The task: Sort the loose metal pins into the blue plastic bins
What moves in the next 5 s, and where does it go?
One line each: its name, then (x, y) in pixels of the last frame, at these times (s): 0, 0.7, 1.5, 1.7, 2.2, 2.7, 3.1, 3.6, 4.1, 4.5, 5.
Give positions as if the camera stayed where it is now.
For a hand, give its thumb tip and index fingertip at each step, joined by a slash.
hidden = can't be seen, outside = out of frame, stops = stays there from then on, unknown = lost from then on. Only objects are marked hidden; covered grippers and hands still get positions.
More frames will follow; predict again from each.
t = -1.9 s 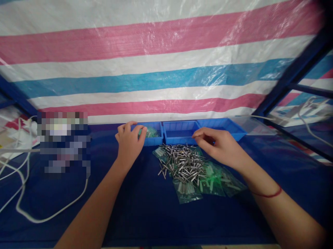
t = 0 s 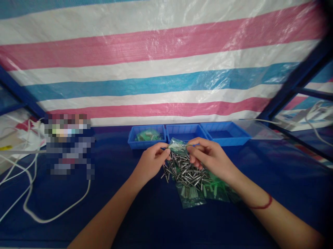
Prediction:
small green plastic bag of pins: (178, 147) (164, 135) (149, 136) (149, 136) (149, 136) (149, 136) (149, 136) hidden hidden hidden hidden
small green plastic bag of pins: hidden hidden (206, 158) (208, 155) (187, 149) (185, 146) (183, 150) (150, 128) (155, 134) (151, 135) (151, 135)
left hand: (170, 151)/(172, 149) (159, 139)/(157, 134) (158, 143)/(159, 138) (168, 151)/(171, 146) (180, 157)/(179, 165) (173, 147)/(177, 151) (176, 153)/(174, 147) (145, 132)/(142, 127) (152, 136)/(152, 133) (163, 143)/(160, 135) (208, 213)/(206, 175)
right hand: (186, 149)/(185, 149) (195, 143)/(194, 134) (202, 153)/(208, 158) (209, 144)/(213, 148) (195, 144)/(195, 147) (195, 142)/(191, 143) (190, 148)/(190, 143) (208, 144)/(209, 148) (208, 158)/(216, 165) (215, 181)/(217, 172) (212, 168)/(213, 164)

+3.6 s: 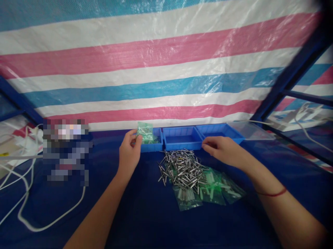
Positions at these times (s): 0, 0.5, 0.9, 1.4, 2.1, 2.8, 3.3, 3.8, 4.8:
small green plastic bag of pins: (145, 133) (151, 138) (147, 140) (147, 140) (147, 140) (147, 140) (147, 140) hidden hidden
small green plastic bag of pins: hidden hidden (207, 176) (209, 173) (192, 150) (179, 154) (179, 155) (156, 137) (149, 140)
left hand: (142, 137)/(139, 131) (149, 139)/(149, 137) (159, 146)/(157, 139) (203, 215)/(201, 177) (199, 197)/(189, 166) (174, 155)/(171, 162) (171, 154)/(170, 157) (151, 139)/(152, 135) (148, 142)/(149, 138)
right hand: (203, 146)/(204, 151) (203, 160)/(211, 167) (211, 183)/(212, 174) (207, 170)/(208, 166) (195, 145)/(197, 138) (187, 151)/(190, 157) (186, 150)/(186, 150) (189, 147)/(188, 140) (220, 194)/(219, 167)

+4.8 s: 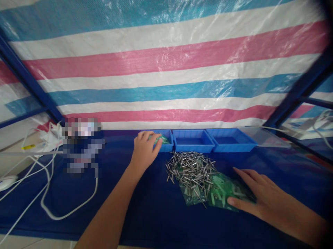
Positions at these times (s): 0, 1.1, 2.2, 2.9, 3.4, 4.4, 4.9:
small green plastic bag of pins: (239, 192) (188, 150) (190, 149) (159, 134) (163, 137) stops
small green plastic bag of pins: (221, 196) (221, 196) (221, 196) (221, 196) (221, 196) (226, 182) (221, 178)
left hand: (161, 141)/(162, 137) (182, 155)/(182, 157) (178, 148)/(181, 147) (151, 132)/(150, 130) (157, 139)/(157, 135) (208, 190)/(206, 171) (205, 186)/(204, 170)
right hand: (232, 196)/(231, 170) (186, 142)/(182, 141) (195, 144)/(193, 147) (195, 147)/(194, 140) (205, 160)/(209, 164) (213, 161)/(214, 160) (219, 182)/(214, 170)

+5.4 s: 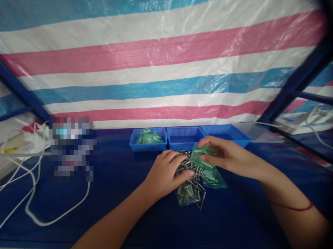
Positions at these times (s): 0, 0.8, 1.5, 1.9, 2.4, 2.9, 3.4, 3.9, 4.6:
small green plastic bag of pins: (203, 168) (184, 152) (183, 151) (136, 131) (147, 137) stops
small green plastic bag of pins: (214, 178) (214, 178) (214, 178) (214, 178) (214, 178) (211, 174) (209, 172) (212, 179) (191, 161)
left hand: (193, 175)/(190, 160) (178, 155)/(176, 164) (174, 153)/(175, 152) (131, 132)/(131, 130) (143, 140)/(143, 138) (185, 169)/(182, 153) (200, 206)/(199, 174) (199, 206)/(198, 175) (185, 163)/(185, 166)

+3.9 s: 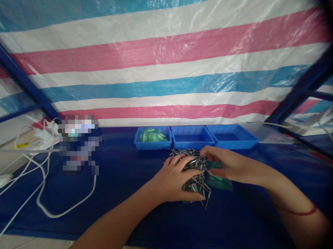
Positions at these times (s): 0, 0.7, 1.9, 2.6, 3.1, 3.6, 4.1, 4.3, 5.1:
small green plastic bag of pins: (219, 177) (199, 158) (188, 151) (151, 132) (154, 136) stops
small green plastic bag of pins: (194, 188) (194, 188) (194, 188) (194, 188) (194, 188) (194, 188) (191, 191) (190, 186) (186, 152)
left hand: (205, 204)/(204, 174) (190, 161)/(191, 164) (181, 153)/(180, 145) (143, 132)/(142, 125) (168, 146)/(167, 138) (191, 184)/(188, 156) (185, 173)/(188, 159) (185, 171)/(188, 158) (181, 152)/(181, 159)
right hand: (211, 171)/(202, 161) (199, 153)/(199, 147) (195, 150)/(196, 147) (197, 146)/(197, 138) (195, 185)/(186, 163) (199, 166)/(189, 160) (200, 210)/(194, 191) (199, 192)/(199, 192) (194, 152)/(194, 158)

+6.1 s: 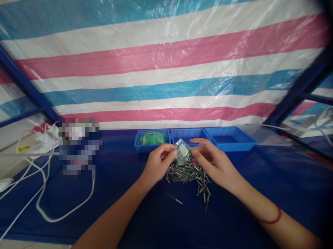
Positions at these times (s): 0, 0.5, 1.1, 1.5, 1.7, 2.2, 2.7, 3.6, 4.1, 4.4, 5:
small green plastic bag of pins: (183, 151) (139, 127) (150, 138) stops
small green plastic bag of pins: hidden hidden hidden hidden hidden hidden (177, 177) (178, 174) (177, 173) (177, 170) (180, 159)
pile of loose metal pins: (187, 172) (187, 172) (187, 172) (182, 166) (184, 170) (183, 168) (183, 168) (184, 166) (184, 164) (184, 165) (190, 174)
left hand: (176, 152)/(177, 149) (135, 130)/(134, 126) (161, 144)/(161, 139) (182, 188)/(182, 162) (181, 186)/(183, 161) (179, 176)/(184, 160) (185, 198)/(184, 160) (184, 186)/(185, 160) (184, 189)/(184, 159) (184, 188)/(184, 157) (182, 162)/(181, 159)
right hand: (193, 154)/(189, 143) (189, 160)/(187, 145) (181, 186)/(178, 178) (182, 177)/(179, 178) (187, 170)/(182, 172) (185, 181)/(184, 178) (188, 179)/(185, 176) (188, 176)/(187, 175) (186, 173)/(183, 172) (190, 171)/(183, 168) (193, 158)/(188, 159)

